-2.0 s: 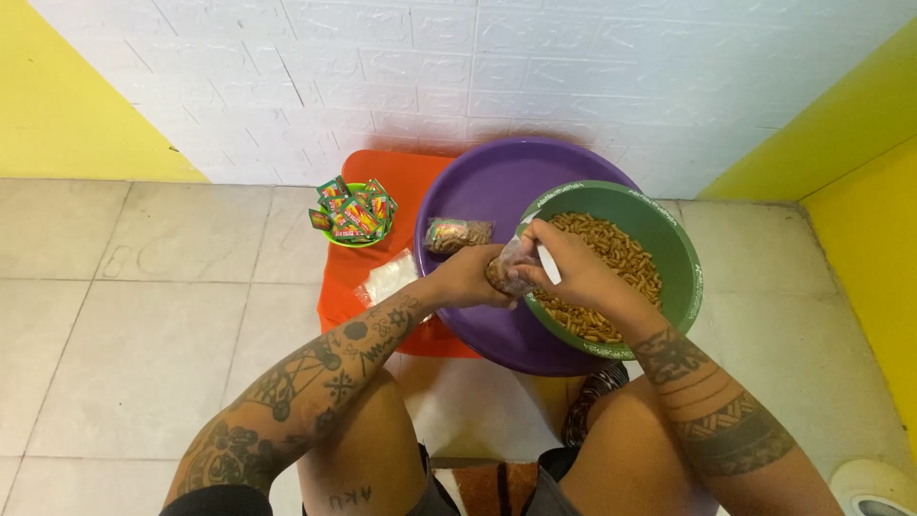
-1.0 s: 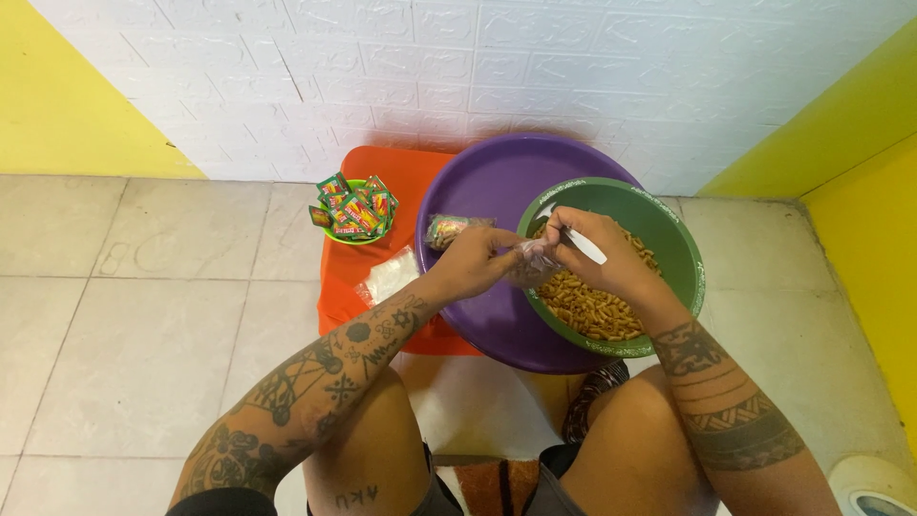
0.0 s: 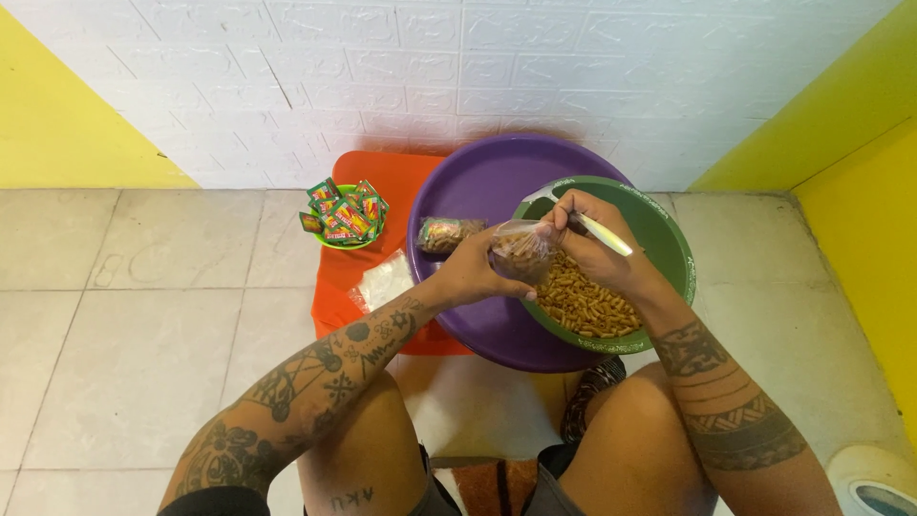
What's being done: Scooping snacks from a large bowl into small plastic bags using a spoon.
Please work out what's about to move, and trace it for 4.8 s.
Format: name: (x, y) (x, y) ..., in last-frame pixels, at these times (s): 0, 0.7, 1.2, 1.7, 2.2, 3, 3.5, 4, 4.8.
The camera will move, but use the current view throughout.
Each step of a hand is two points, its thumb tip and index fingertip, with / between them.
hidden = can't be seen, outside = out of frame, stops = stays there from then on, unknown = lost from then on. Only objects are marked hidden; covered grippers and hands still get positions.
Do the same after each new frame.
open clear plastic snack bag: (521, 251) (524, 236) (519, 240) (530, 259) (524, 242) (455, 208) (443, 238) (475, 249) (506, 254)
metal spoon: (580, 219) (582, 208) (572, 220) (581, 216) (640, 199) (627, 259) (652, 222) (630, 200) (556, 226)
left hand: (540, 295)/(535, 224) (533, 276)/(519, 247) (527, 279)/(516, 251) (527, 294)/(530, 259) (526, 296)/(533, 258) (486, 254)/(475, 226) (463, 279)/(452, 254) (484, 290)/(471, 257) (519, 295)/(509, 267)
right hand: (539, 223)/(556, 229) (533, 233)/(560, 213) (539, 241)/(555, 232) (539, 239)/(560, 232) (650, 183)/(621, 194) (626, 252)/(611, 260) (654, 213)/(633, 219) (629, 191)/(605, 199) (544, 215)/(533, 225)

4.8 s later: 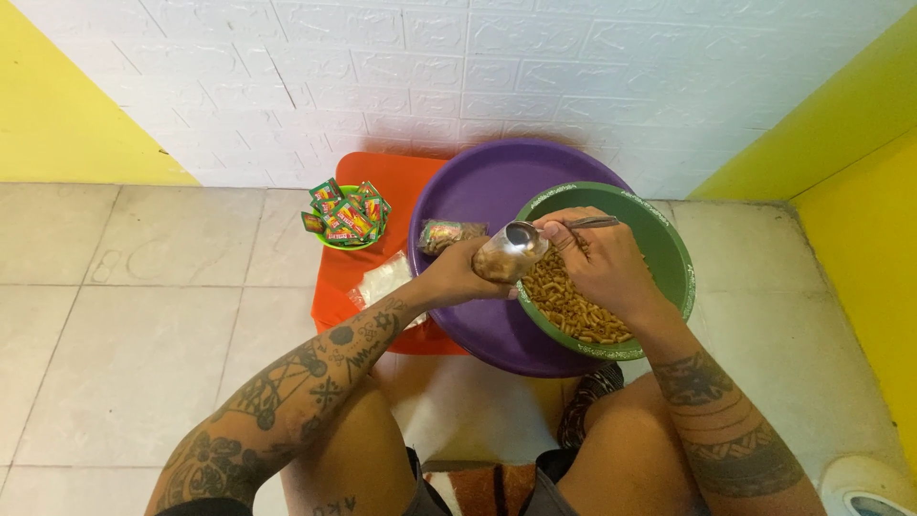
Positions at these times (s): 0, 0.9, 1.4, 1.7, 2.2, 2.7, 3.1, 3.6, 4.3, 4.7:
metal spoon: (559, 228) (544, 252) (554, 249) (569, 243) (565, 244) (556, 248) (556, 249) (555, 246) (556, 243) (569, 233)
right hand: (547, 217)/(536, 227) (524, 248)/(510, 247) (533, 247)/(515, 250) (547, 239)/(531, 240) (542, 242)/(525, 239) (531, 242)/(520, 240) (532, 242)/(521, 240) (528, 242)/(516, 240) (531, 240)/(516, 238) (546, 225)/(530, 222)

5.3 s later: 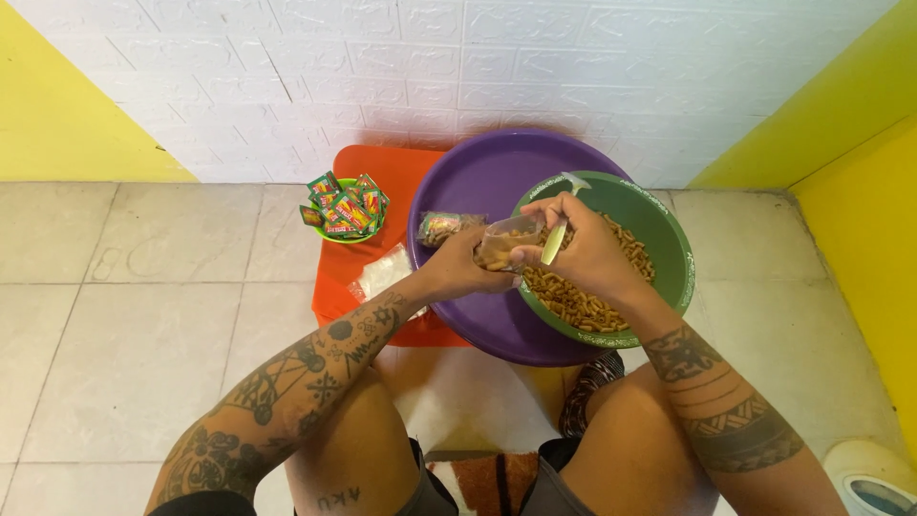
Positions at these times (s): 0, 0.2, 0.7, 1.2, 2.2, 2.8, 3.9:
open clear plastic snack bag: (509, 242) (504, 251) (516, 264) (506, 248) (395, 181) (450, 237) (493, 252)
metal spoon: (563, 219) (565, 220) (569, 220) (565, 243) (609, 251) (628, 233) (598, 211)
left hand: (515, 285)/(516, 251) (517, 289)/(515, 254) (515, 300)/(513, 271) (512, 290)/(511, 263) (427, 208)/(408, 201) (451, 279)/(452, 260) (492, 290)/(490, 267)
right hand: (511, 254)/(554, 232) (524, 241)/(554, 237) (536, 237)/(552, 235) (527, 257)/(543, 255) (611, 243)/(602, 245) (631, 221)/(617, 225) (603, 200)/(581, 208)

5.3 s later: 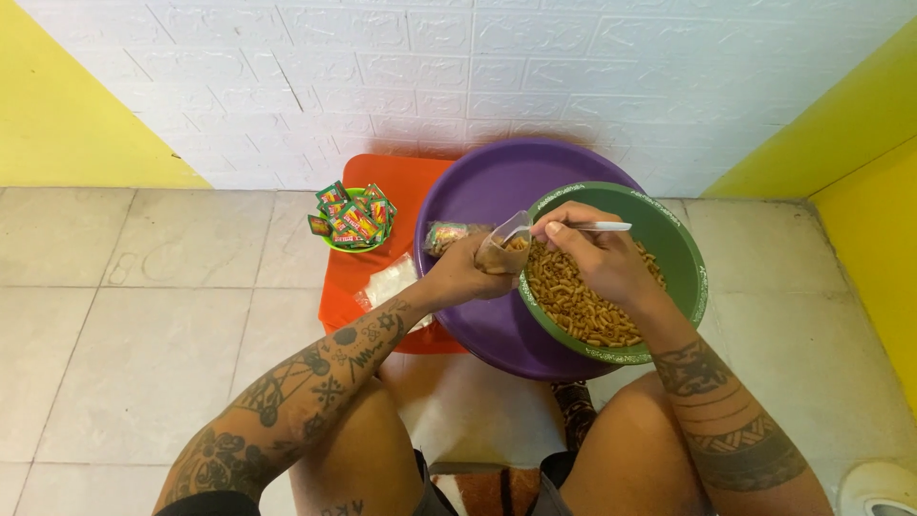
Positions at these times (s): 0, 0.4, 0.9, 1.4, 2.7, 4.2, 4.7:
open clear plastic snack bag: (504, 245) (510, 249) (508, 259) (503, 265) (507, 272) stops
metal spoon: (563, 228) (568, 235) (557, 247) (551, 250) (573, 239) (565, 249) (566, 249)
left hand: (515, 288)/(513, 267) (520, 291)/(517, 269) (515, 299)/(512, 277) (512, 303)/(510, 279) (517, 318)/(516, 293) stops
right hand: (546, 225)/(533, 233) (554, 232)/(538, 239) (539, 247)/(526, 253) (535, 255)/(522, 266) (560, 241)/(541, 250) (547, 255)/(531, 264) (550, 253)/(534, 261)

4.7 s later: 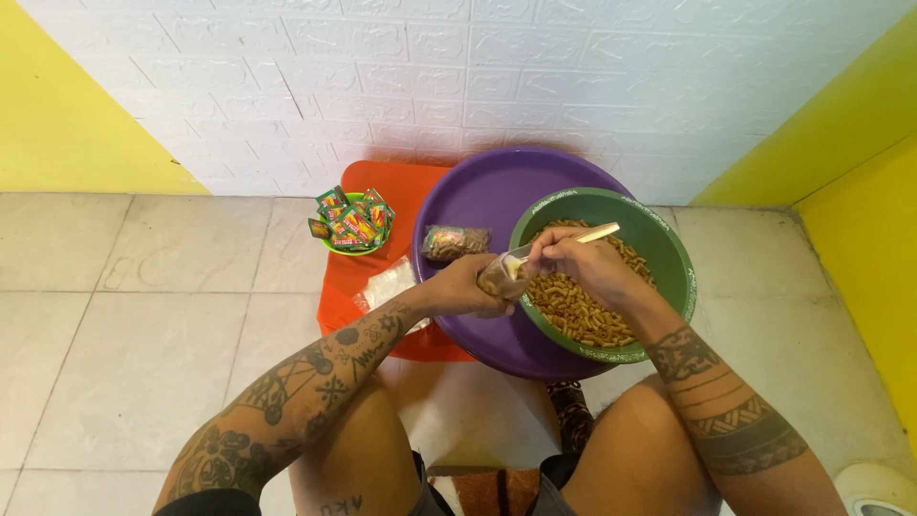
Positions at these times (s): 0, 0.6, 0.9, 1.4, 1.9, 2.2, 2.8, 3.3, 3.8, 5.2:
open clear plastic snack bag: (506, 274) (507, 273) (505, 276) (504, 279) (507, 276) (504, 276) (507, 271) (499, 270) (423, 217) (496, 284)
metal spoon: (560, 248) (570, 239) (563, 247) (561, 247) (566, 246) (559, 249) (571, 237) (615, 218) (658, 262) (641, 276)
left hand: (512, 316)/(511, 291) (512, 317)/(509, 294) (513, 316)/(510, 294) (517, 324)/(513, 298) (516, 323)/(511, 296) (508, 314)/(506, 287) (511, 310)/(507, 285) (499, 306)/(503, 281) (445, 259)/(435, 238) (498, 320)/(495, 298)
right hand: (544, 252)/(529, 259) (565, 239)/(548, 248) (550, 248)/(537, 257) (551, 249)/(538, 256) (559, 245)/(544, 253) (544, 251)/(531, 259) (569, 236)/(554, 243) (612, 212)/(595, 215) (652, 244)/(645, 253) (640, 266)/(631, 273)

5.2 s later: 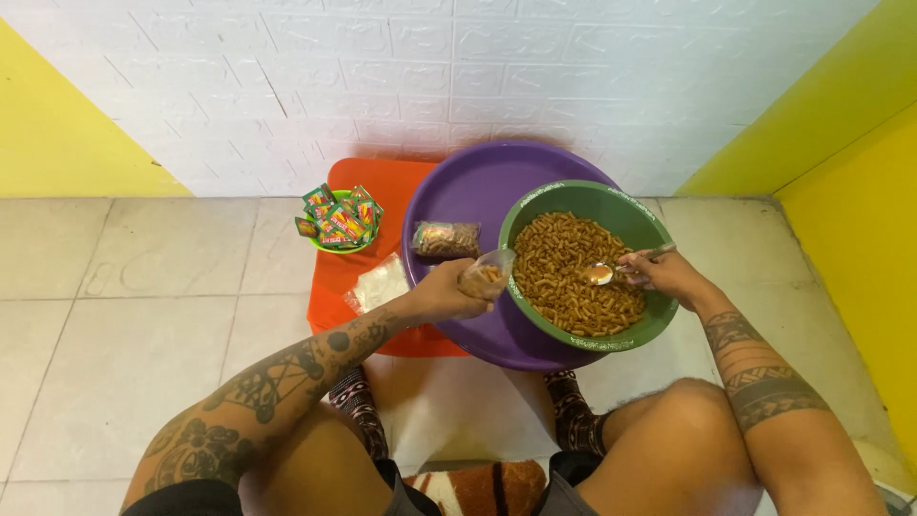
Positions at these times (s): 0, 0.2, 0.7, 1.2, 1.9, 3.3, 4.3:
open clear plastic snack bag: (487, 275) (506, 277) (466, 251) (451, 250) (427, 254) (496, 256) (486, 245)
metal spoon: (629, 264) (614, 261) (585, 246) (576, 236) (591, 244) (528, 268) (543, 235)
left hand: (490, 311)/(486, 289) (510, 314)/(505, 290) (471, 286)/(470, 266) (462, 286)/(456, 259) (436, 289)/(431, 266) (513, 301)/(515, 272) (507, 286)/(510, 262)
right hand: (628, 254)/(620, 262) (613, 252)/(605, 260) (585, 236)/(579, 240) (577, 226)/(569, 236) (593, 232)/(582, 241) (517, 275)/(510, 272) (503, 254)/(511, 222)

